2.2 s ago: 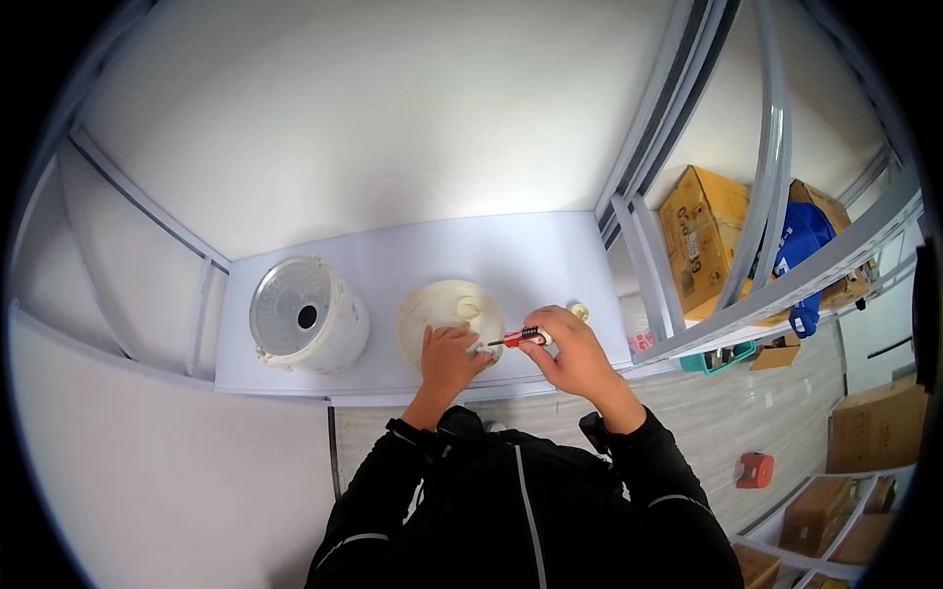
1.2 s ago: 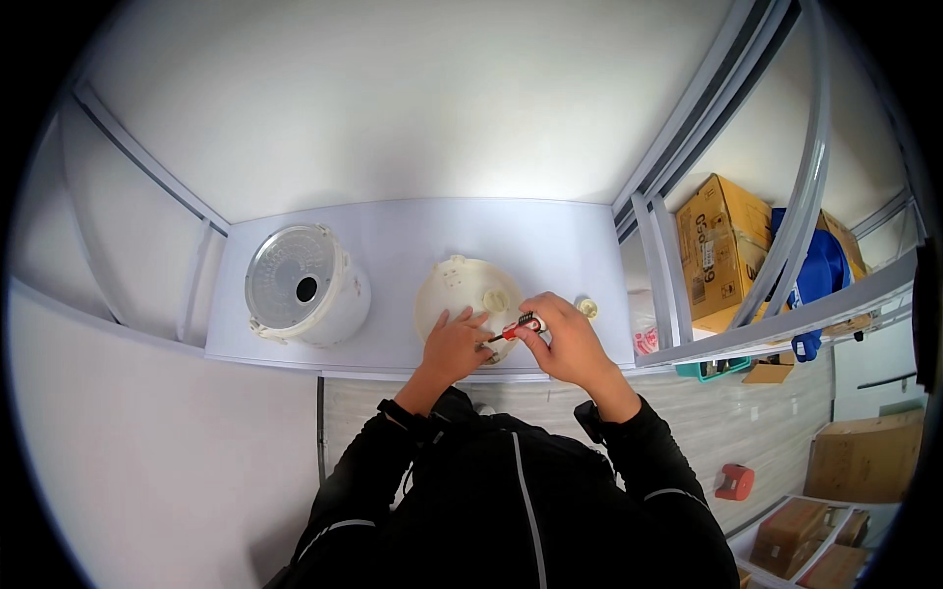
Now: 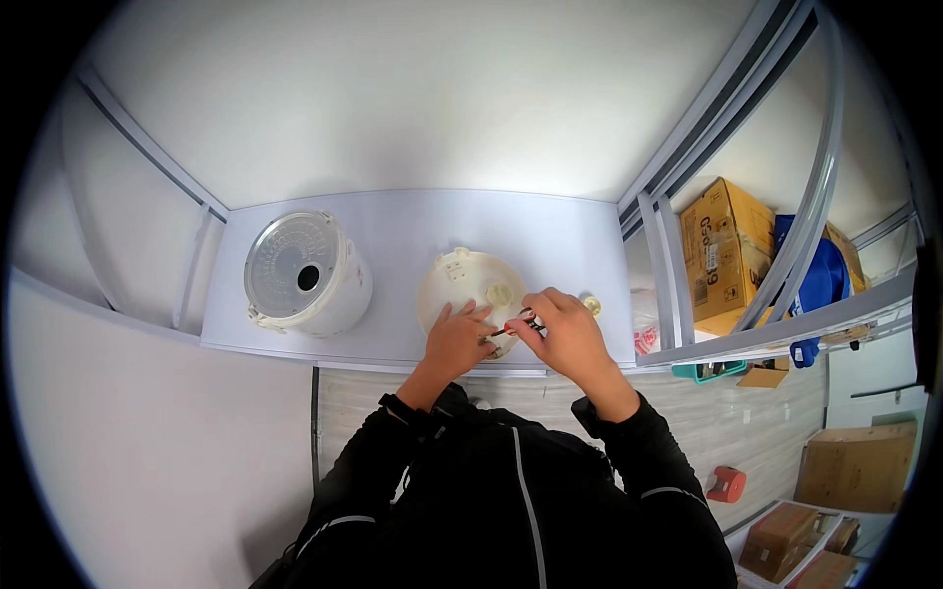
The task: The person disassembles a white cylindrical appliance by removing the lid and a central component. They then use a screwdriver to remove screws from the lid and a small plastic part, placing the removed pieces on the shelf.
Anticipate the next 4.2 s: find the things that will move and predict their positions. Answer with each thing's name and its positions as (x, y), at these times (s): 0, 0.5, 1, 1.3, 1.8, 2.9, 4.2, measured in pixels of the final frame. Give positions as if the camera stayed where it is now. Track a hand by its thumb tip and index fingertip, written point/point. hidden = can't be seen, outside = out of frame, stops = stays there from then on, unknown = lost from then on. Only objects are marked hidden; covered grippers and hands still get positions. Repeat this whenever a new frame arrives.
red, white and black screwdriver: (520, 324) (515, 320) (520, 321) (526, 321) (523, 328) (513, 333) (540, 303)
left hand: (491, 349)/(495, 334) (490, 349)/(495, 331) (491, 349)/(494, 336) (490, 349)/(493, 338) (488, 350)/(491, 339) (482, 348)/(486, 339) (486, 334)/(477, 328)
right hand: (514, 327)/(525, 307) (512, 328)/(510, 306) (527, 322)/(530, 294) (531, 327)/(530, 298) (538, 336)/(533, 305) (509, 338)/(507, 302) (540, 309)/(553, 277)

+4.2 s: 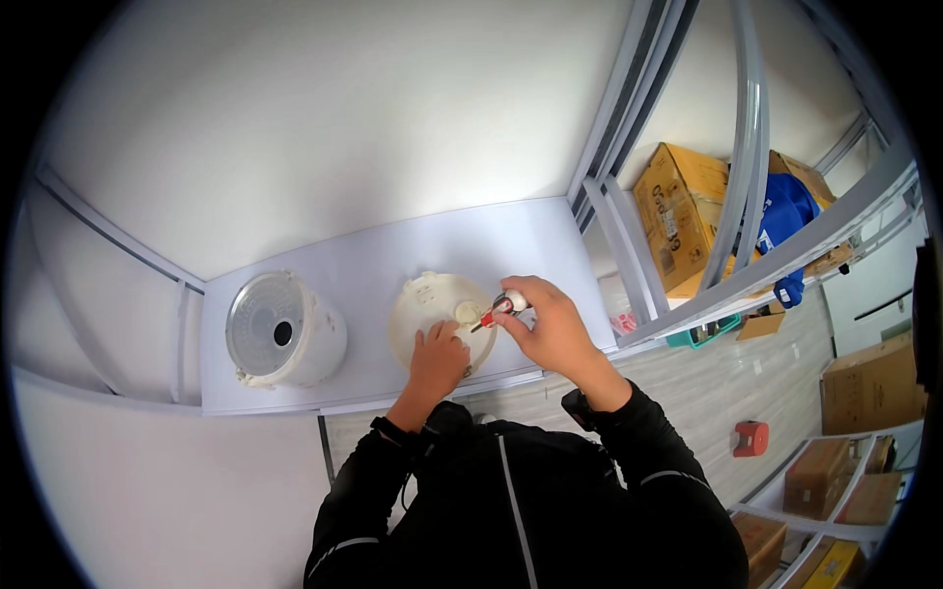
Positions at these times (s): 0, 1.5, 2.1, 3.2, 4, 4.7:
red, white and black screwdriver: (498, 311) (602, 314) (526, 325) (481, 333) (470, 330) hidden
left hand: (464, 351)/(455, 347) (520, 328)/(525, 320) (455, 366)/(453, 358) (475, 354)/(474, 346) stops
right hand: (499, 317)/(504, 284) (596, 326)/(618, 299) (525, 335)/(534, 303) (479, 345)/(487, 315) (467, 336)/(468, 306) (501, 344)/(500, 312)

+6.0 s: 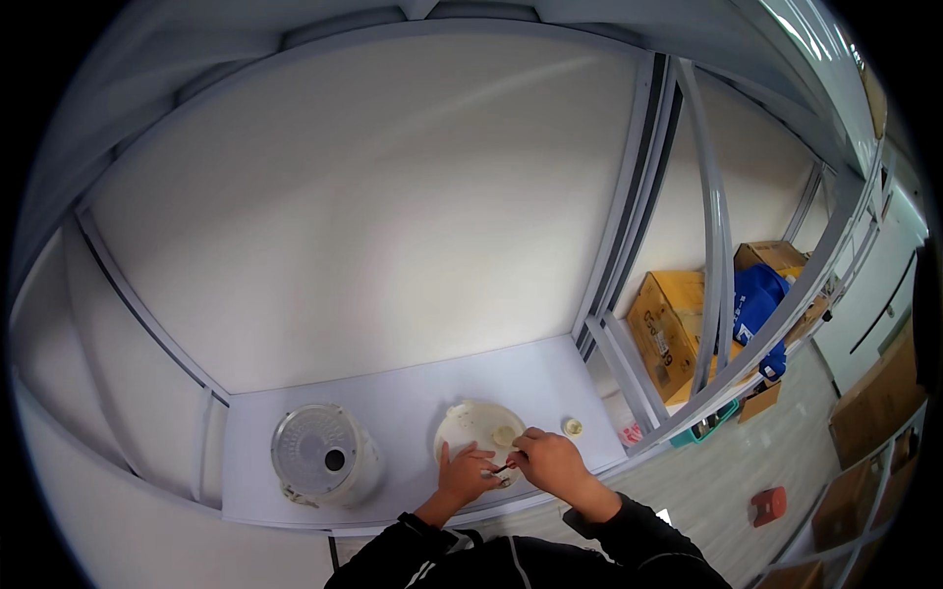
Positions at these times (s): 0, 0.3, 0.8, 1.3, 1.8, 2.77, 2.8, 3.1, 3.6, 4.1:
red, white and black screwdriver: (511, 462) (511, 465) (506, 459) (508, 452) (530, 430) (612, 418) (616, 415) (620, 418) (626, 423) (607, 430)
left hand: (499, 483)/(495, 474) (498, 483)/(495, 474) (498, 481)/(494, 471) (497, 478)/(494, 473) (497, 464)/(493, 459) (541, 450)/(542, 447) (543, 450)/(543, 447) (545, 457)/(541, 457) (544, 456)/(541, 447) (509, 485)/(501, 470)
right hand: (523, 462)/(511, 439) (516, 472)/(501, 444) (505, 465)/(500, 434) (506, 459)/(505, 421) (530, 435)/(539, 398) (609, 425)/(622, 397) (612, 423)/(624, 395) (619, 426)/(625, 397) (624, 432)/(625, 402) (607, 438)/(609, 409)

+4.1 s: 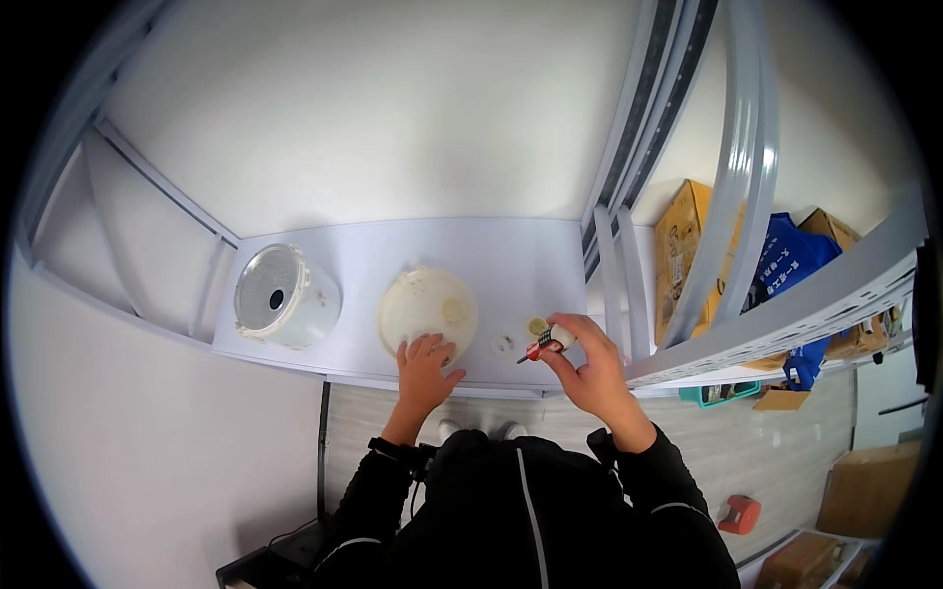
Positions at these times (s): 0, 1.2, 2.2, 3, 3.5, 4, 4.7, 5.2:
red, white and black screwdriver: (544, 343) (466, 324) hidden (383, 344) (407, 325) (407, 325) (410, 333) (460, 332)
round cream plastic lid: (427, 317) (392, 291) (328, 304) (355, 288) (361, 304) (371, 304) stops
white plastic lid handle: hidden hidden hidden (319, 287) (318, 292) (327, 303) (308, 313) (349, 311)
left hand: (455, 368)/(450, 348) (389, 322)/(379, 313) (354, 366)/(335, 325) (352, 341)/(360, 306) (360, 353)/(367, 321) (368, 342)/(371, 329) (370, 338)/(371, 328) (374, 332)/(377, 317)
right hand: (543, 353)/(553, 318) (462, 335)/(478, 321) (370, 345)/(362, 323) (380, 335)/(361, 326) (368, 316)/(401, 280) (364, 323)/(397, 303) (368, 327)/(394, 302) (414, 315)/(453, 298)

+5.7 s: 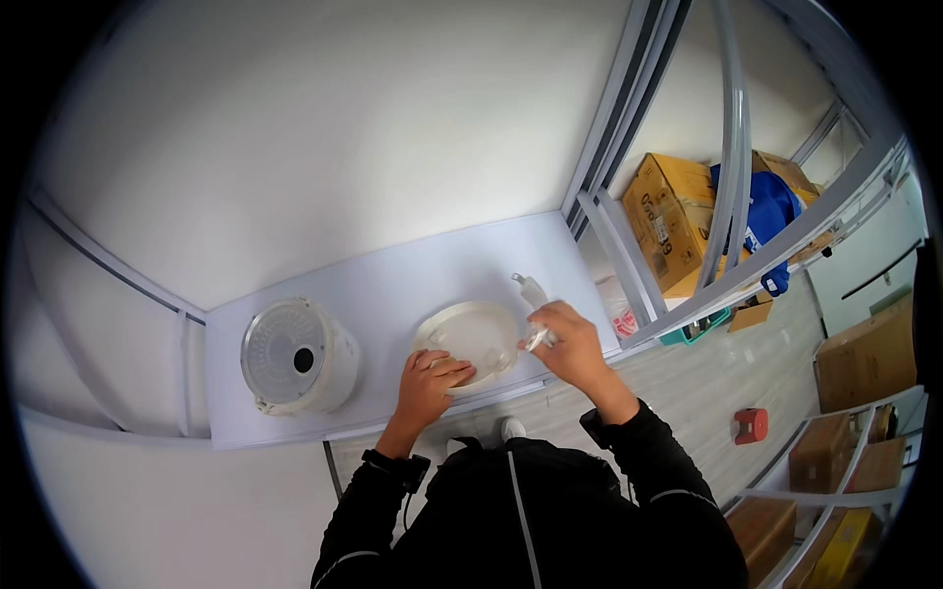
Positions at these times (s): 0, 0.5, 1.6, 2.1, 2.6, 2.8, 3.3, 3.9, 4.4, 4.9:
red, white and black screwdriver: (547, 342) hidden hidden (575, 367) (562, 336) (570, 333) (561, 315) (418, 356) (309, 381) (310, 379)
round cream plastic lid: (466, 346) (440, 352) (455, 328) (456, 317) stops
white plastic lid handle: (535, 302) (506, 324) (509, 307) (514, 314) stops
left hand: (446, 385)/(470, 370) (436, 393)/(453, 379) (462, 380)/(469, 376) (473, 365)/(477, 356) (496, 352)/(498, 338) (529, 358)/(536, 338) (507, 351)/(507, 340) (379, 389)/(370, 380) (320, 401)/(310, 390) (323, 389)/(316, 387)
right hand: (525, 344)/(531, 318) (491, 385)/(492, 360) (515, 360)/(512, 342) (532, 348)/(532, 325) (548, 332)/(540, 321) (559, 321)/(555, 316) (566, 306)/(583, 271) (378, 385)/(381, 311) (296, 400)/(308, 319) (294, 396)/(317, 318)

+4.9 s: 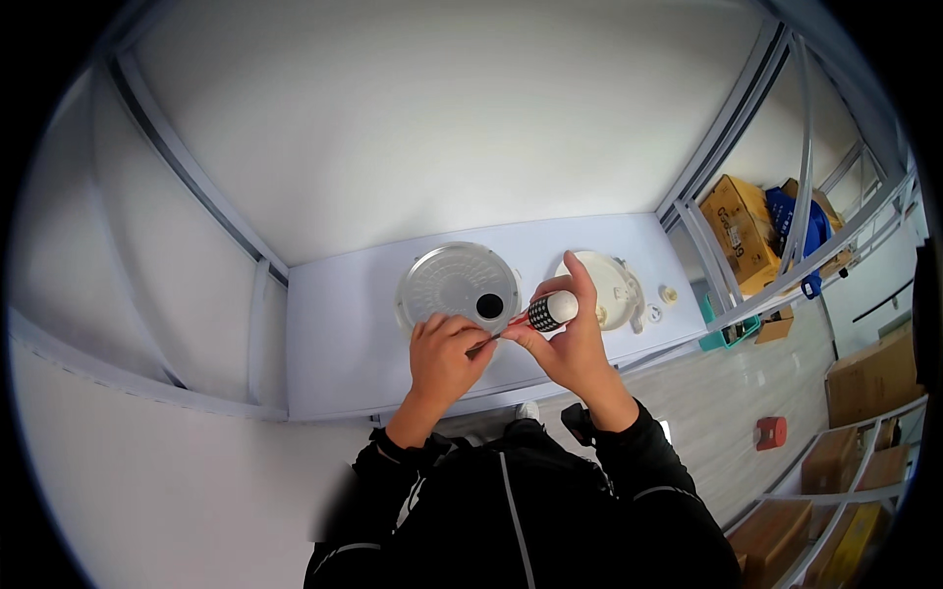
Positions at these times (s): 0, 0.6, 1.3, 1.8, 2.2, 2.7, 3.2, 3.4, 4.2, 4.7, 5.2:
red, white and black screwdriver: (539, 315) (534, 307) (518, 300) (506, 302) (505, 301) (492, 311) (495, 305) (508, 295) (503, 285) stops
right hand: (504, 337)/(564, 253) (498, 330)/(549, 246) (502, 320)/(517, 258) (503, 306)/(499, 266) (496, 311)/(496, 266) (483, 323)/(478, 282) (494, 306)/(487, 276) (509, 300)/(504, 269) (504, 296)/(502, 243) (500, 296)/(493, 246) (497, 297)/(494, 248)

